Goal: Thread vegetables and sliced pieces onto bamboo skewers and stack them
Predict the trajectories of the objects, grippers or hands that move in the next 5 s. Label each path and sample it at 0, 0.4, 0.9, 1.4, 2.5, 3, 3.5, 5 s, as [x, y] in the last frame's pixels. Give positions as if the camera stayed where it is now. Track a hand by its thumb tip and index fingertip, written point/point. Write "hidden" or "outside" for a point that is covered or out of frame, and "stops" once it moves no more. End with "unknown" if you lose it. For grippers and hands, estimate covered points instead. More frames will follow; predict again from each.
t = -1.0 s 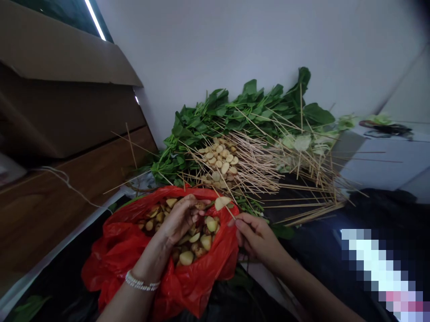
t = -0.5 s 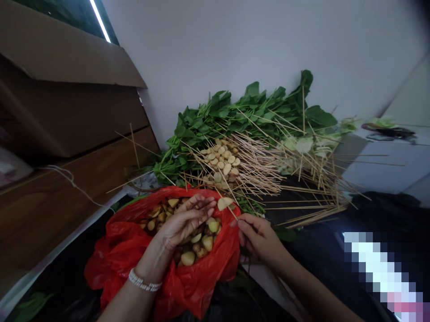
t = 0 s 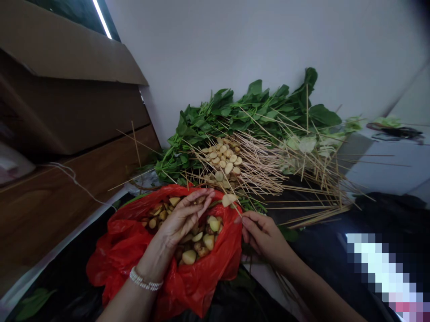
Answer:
bamboo skewer with potato slice: [235, 212] [235, 211] [226, 222] [226, 223] [227, 220] [225, 221] [226, 220] [242, 212]
round potato slice: [200, 200] [201, 198] [199, 195] [201, 196] [205, 199] [207, 200] [209, 200] [230, 195]
left hand: [204, 208]/[204, 192] [206, 199]/[205, 198] [201, 196]/[201, 194] [202, 198]/[202, 196] [209, 198]/[213, 202] [211, 199]/[216, 203] [211, 200]/[216, 205] [192, 193]/[196, 201]

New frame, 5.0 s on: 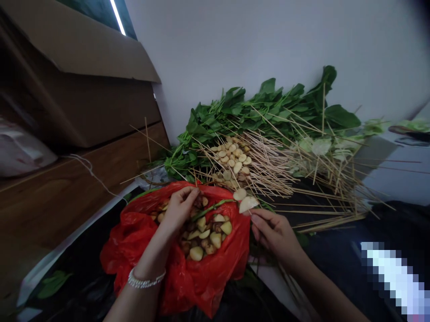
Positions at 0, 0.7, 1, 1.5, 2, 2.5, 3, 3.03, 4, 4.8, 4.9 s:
bamboo skewer with potato slice: [251, 212] [247, 215] [244, 220] [239, 225] [238, 228] [239, 226] [241, 225] [241, 226] [242, 227] [245, 220] [244, 220]
round potato slice: [240, 194] [236, 199] [232, 204] [226, 210] [225, 213] [225, 211] [224, 210] [224, 210] [225, 211] [228, 204] [227, 203]
small potato wedge: hidden [208, 202] [211, 195] [211, 194] [212, 196] [215, 195] [216, 196] [216, 196] [219, 200] stops
left hand: [202, 189]/[204, 198] [212, 203]/[211, 201] [213, 199]/[212, 193] [211, 197]/[210, 195] [213, 198]/[212, 196] [216, 196]/[218, 196] [216, 195]/[220, 196] [216, 194]/[221, 196] [222, 198]/[226, 200] [230, 206]/[231, 208] [234, 211]/[233, 213]
right hand: [250, 216]/[241, 215] [246, 219]/[239, 219] [244, 223]/[236, 224] [241, 230]/[231, 232] [240, 232]/[230, 234] [240, 230]/[230, 234] [241, 231]/[231, 237] [240, 230]/[230, 239] [240, 231]/[233, 240] [242, 225]/[232, 227] [242, 224]/[232, 226]

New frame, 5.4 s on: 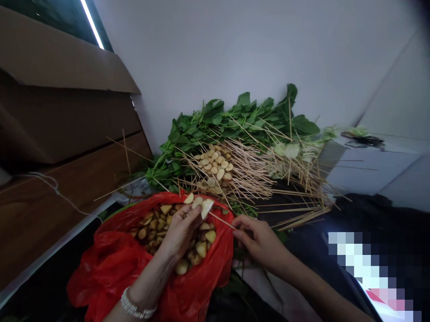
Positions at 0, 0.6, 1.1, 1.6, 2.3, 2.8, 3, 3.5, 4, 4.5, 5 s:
bamboo skewer with potato slice: [220, 219] [242, 168] [240, 152] [246, 156] [244, 156] hidden hidden hidden hidden hidden hidden
round potato slice: [198, 203] [225, 156] [224, 146] hidden hidden hidden hidden hidden hidden hidden hidden
small potato wedge: [189, 199] [220, 152] [219, 143] hidden hidden hidden hidden hidden hidden hidden hidden
bamboo skewer: hidden hidden hidden hidden hidden [235, 217] [219, 222] [224, 226] stops
triangular potato slice: hidden hidden hidden hidden hidden hidden hidden [193, 219] [201, 215] [201, 213] [203, 216]
left hand: [204, 209]/[204, 206] [204, 209]/[210, 204] [206, 211]/[211, 207] [206, 211]/[211, 208] [182, 197]/[185, 198] [180, 217]/[177, 222] [186, 240]/[186, 232] [196, 219]/[199, 220] [201, 216]/[202, 210] [203, 215]/[203, 206] [211, 221]/[208, 206]
right hand: [234, 232]/[231, 233] [251, 174]/[249, 174] [248, 161]/[244, 162] [259, 168]/[255, 168] [273, 213]/[270, 216] [246, 221]/[239, 217] [234, 232]/[222, 222] [237, 234]/[227, 224] stops

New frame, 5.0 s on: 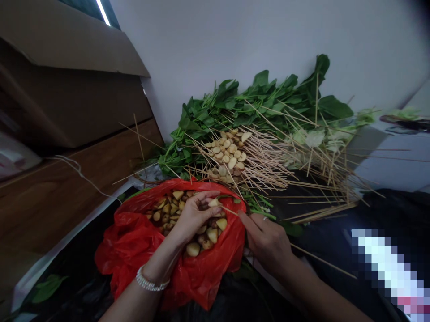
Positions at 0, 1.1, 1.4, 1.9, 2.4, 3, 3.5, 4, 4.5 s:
triangular potato slice: [214, 203] [220, 201] [221, 201] [222, 202] [223, 203] [223, 205] [219, 199] [227, 208] [233, 201]
left hand: [223, 208]/[219, 194] [222, 201]/[224, 207] [223, 202]/[226, 207] [225, 203]/[227, 209] [227, 204]/[229, 210] [227, 206]/[229, 213] [218, 197]/[224, 199] [224, 203]/[229, 210] [203, 196]/[205, 202]
right hand: [249, 224]/[239, 213] [245, 221]/[238, 229] [245, 225]/[238, 227] [241, 227]/[235, 231] [241, 228]/[236, 235] [237, 226]/[232, 233] [234, 224]/[231, 231] [232, 219]/[230, 234] [243, 213]/[238, 222]

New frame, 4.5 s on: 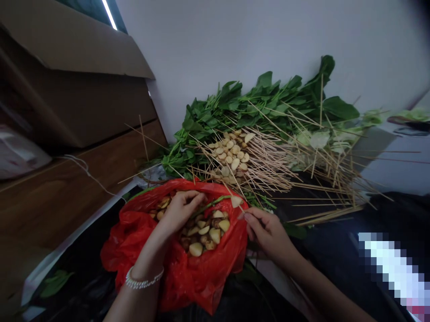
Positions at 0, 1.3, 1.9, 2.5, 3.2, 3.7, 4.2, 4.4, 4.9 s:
left hand: [206, 196]/[207, 202] [209, 218]/[209, 220] [214, 202]/[212, 203] [212, 206]/[209, 197] [205, 231]/[206, 228] [197, 227]/[196, 225] [202, 213]/[200, 216] [200, 207]/[199, 212] [197, 217]/[201, 215]

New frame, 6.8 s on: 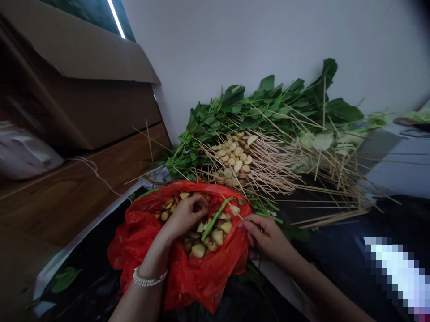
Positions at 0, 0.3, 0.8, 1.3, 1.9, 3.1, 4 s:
bamboo skewer: [241, 217] [240, 218] [240, 220] [238, 221] [235, 224] stops
triangular potato slice: [234, 210] [234, 211] [234, 212] [231, 214] [229, 216] stops
small skin-on potato slice: [203, 203] [206, 201] [209, 199] [208, 195] [209, 196] [210, 198] [212, 199]
left hand: [209, 210]/[209, 208] [207, 196]/[207, 192] [211, 200]/[209, 192] [209, 196]/[208, 193] [210, 197]/[209, 194] [213, 195]/[219, 198] [214, 197]/[220, 204]
right hand: [242, 221]/[241, 231] [241, 222]/[242, 233] [242, 223]/[241, 235] [241, 225]/[239, 237] [239, 228]/[240, 242] [240, 229]/[237, 242] [238, 234]/[236, 245]

